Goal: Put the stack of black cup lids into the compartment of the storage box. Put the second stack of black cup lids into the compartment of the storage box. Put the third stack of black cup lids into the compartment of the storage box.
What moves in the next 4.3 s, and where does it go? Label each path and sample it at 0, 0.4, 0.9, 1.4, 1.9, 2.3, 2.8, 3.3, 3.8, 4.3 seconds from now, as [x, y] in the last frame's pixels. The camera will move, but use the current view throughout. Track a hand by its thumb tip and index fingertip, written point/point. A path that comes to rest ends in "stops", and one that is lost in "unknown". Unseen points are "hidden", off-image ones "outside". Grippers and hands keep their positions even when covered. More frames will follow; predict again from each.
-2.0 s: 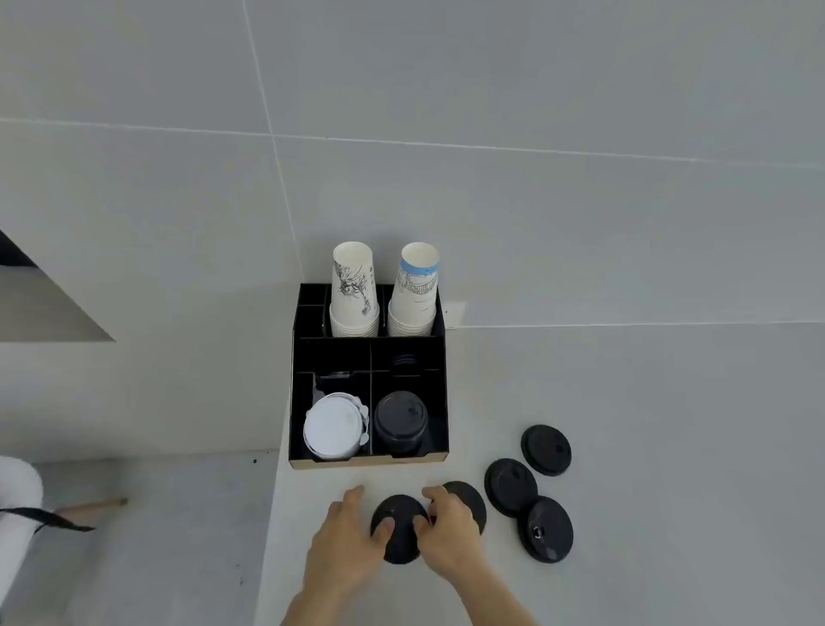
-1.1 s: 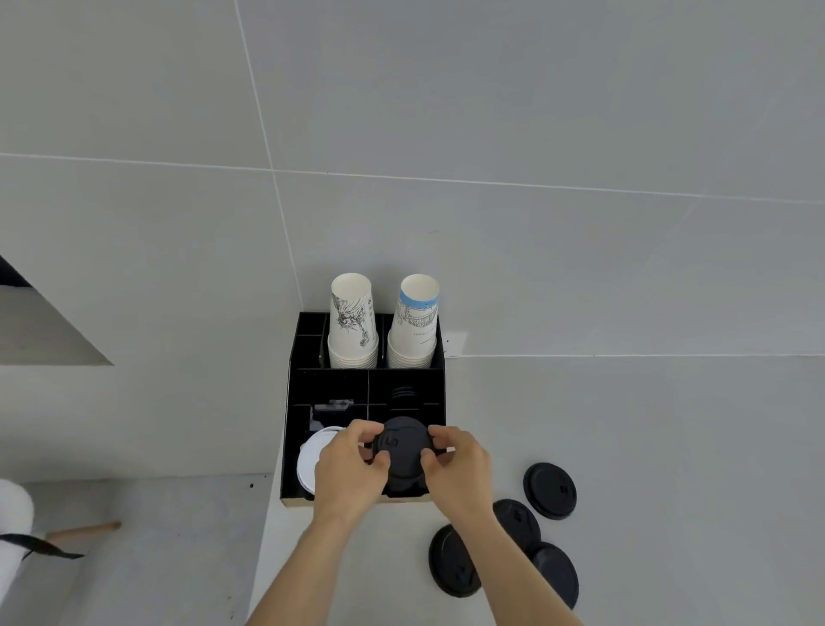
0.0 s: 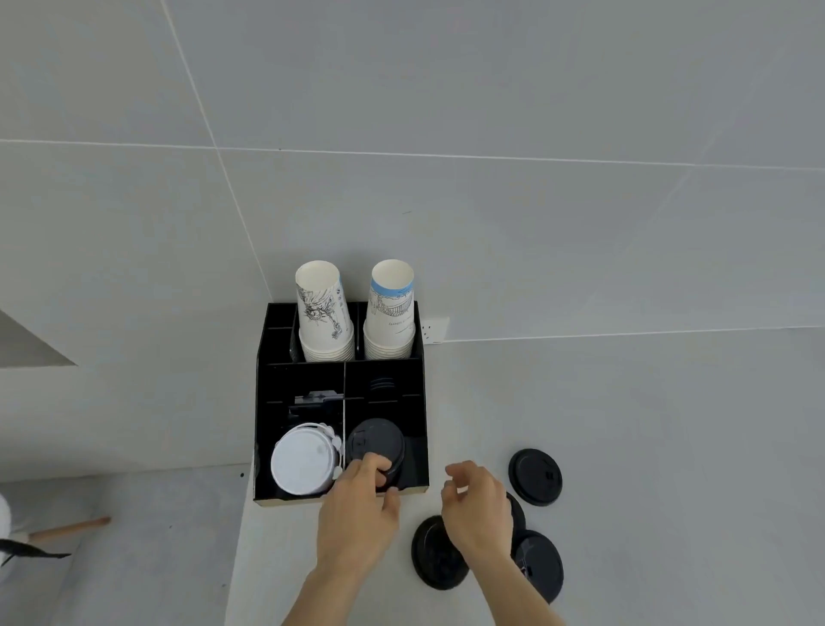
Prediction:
stack of black cup lids: [438, 554] [448, 554] [443, 518] [383, 436] [376, 445] [373, 444] [373, 444] [373, 444] [373, 444] hidden
stack of black cup lids: [514, 519] [514, 519] [514, 519] [514, 519] [514, 519] [514, 519] [514, 519] [504, 518] [440, 431] [372, 440]
left hand: [395, 487]/[389, 462] [435, 559]/[419, 524] [431, 529]/[427, 504] [367, 448]/[363, 424] [367, 455]/[354, 431] [357, 450]/[344, 424] [475, 504]/[467, 480] [510, 553]/[483, 504] [428, 446]/[419, 418] [361, 450]/[349, 425]
right hand: [452, 481]/[447, 467] [461, 544]/[465, 518] [469, 499]/[465, 492] [409, 435]/[405, 415] [397, 447]/[395, 426] [409, 437]/[410, 412] [517, 496]/[519, 477] [521, 522]/[524, 496] [466, 426]/[460, 414] [395, 439]/[392, 421]

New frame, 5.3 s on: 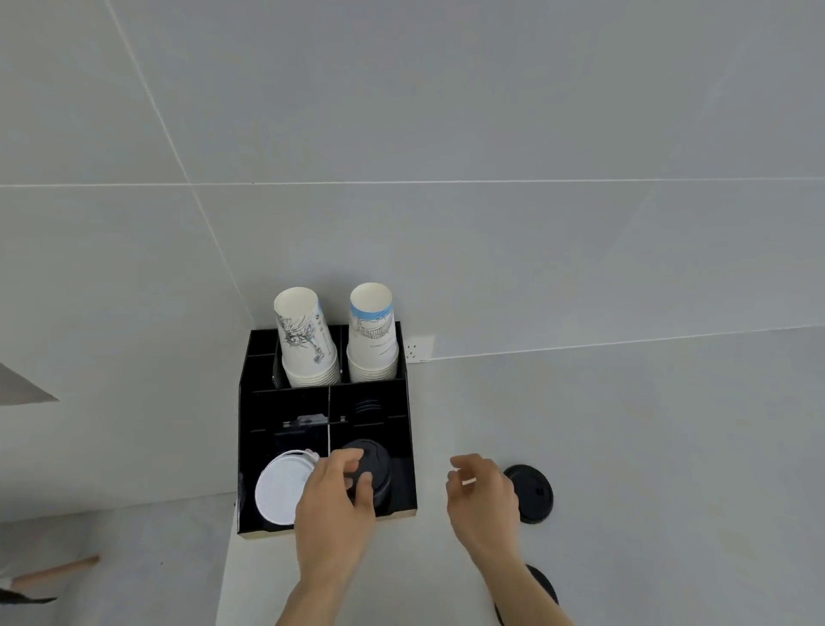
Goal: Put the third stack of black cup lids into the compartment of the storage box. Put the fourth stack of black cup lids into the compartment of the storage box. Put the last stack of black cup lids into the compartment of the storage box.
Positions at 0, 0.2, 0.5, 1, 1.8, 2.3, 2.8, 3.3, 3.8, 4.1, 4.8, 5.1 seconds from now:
stack of black cup lids: [535, 592] [535, 592] [535, 592] [527, 568] [361, 464] stops
stack of black cup lids: [528, 493] [528, 493] [528, 493] [528, 493] [528, 493] [528, 493] [528, 493] [528, 493] [531, 493] [529, 493] [425, 443] [384, 439]
left hand: [366, 476]/[362, 456] [442, 500]/[444, 481] [516, 578]/[500, 543] [516, 576]/[505, 538] [348, 473]/[338, 451] [355, 482]/[342, 456] [344, 472]/[332, 441] [508, 459]/[499, 431] [556, 523]/[526, 475] [547, 522]/[507, 470] [406, 449]/[401, 426] [369, 441]/[359, 423]
right hand: [456, 473]/[452, 461] [521, 522]/[523, 507] [556, 594]/[565, 577] [545, 566]/[545, 552] [384, 464]/[385, 440] [390, 468]/[388, 446] [401, 453]/[398, 433] [543, 463]/[547, 444] [552, 509]/[559, 471] [550, 510]/[551, 477] [454, 439]/[447, 432] [404, 432]/[406, 425]

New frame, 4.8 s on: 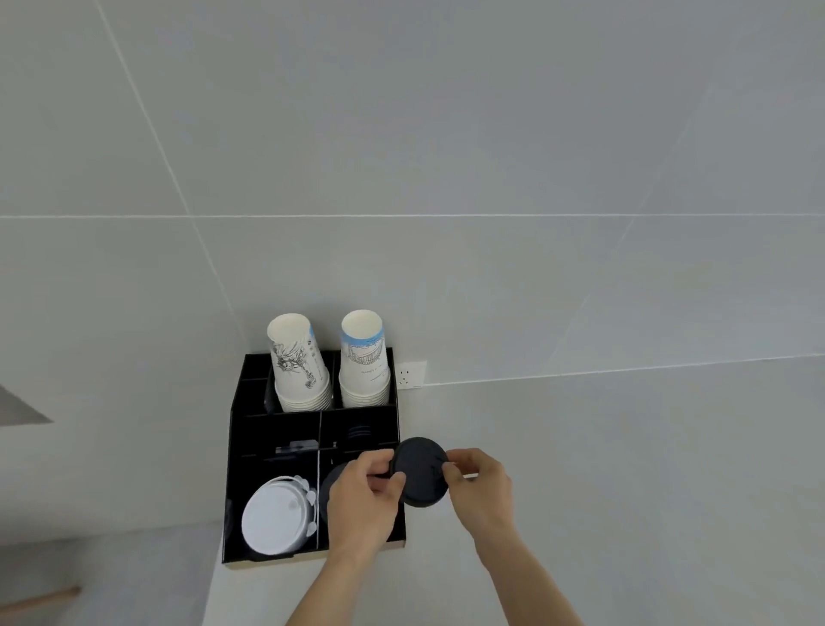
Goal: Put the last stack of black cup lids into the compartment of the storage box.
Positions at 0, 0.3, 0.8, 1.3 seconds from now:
stack of black cup lids: [420, 471] [380, 465] [360, 486] [358, 494]
left hand: [401, 477]/[397, 453] [364, 467]/[355, 449] [343, 487]/[333, 471] [345, 499]/[335, 485]
right hand: [449, 467]/[442, 460] [400, 459]/[401, 452] [374, 485]/[376, 470] [375, 495]/[376, 478]

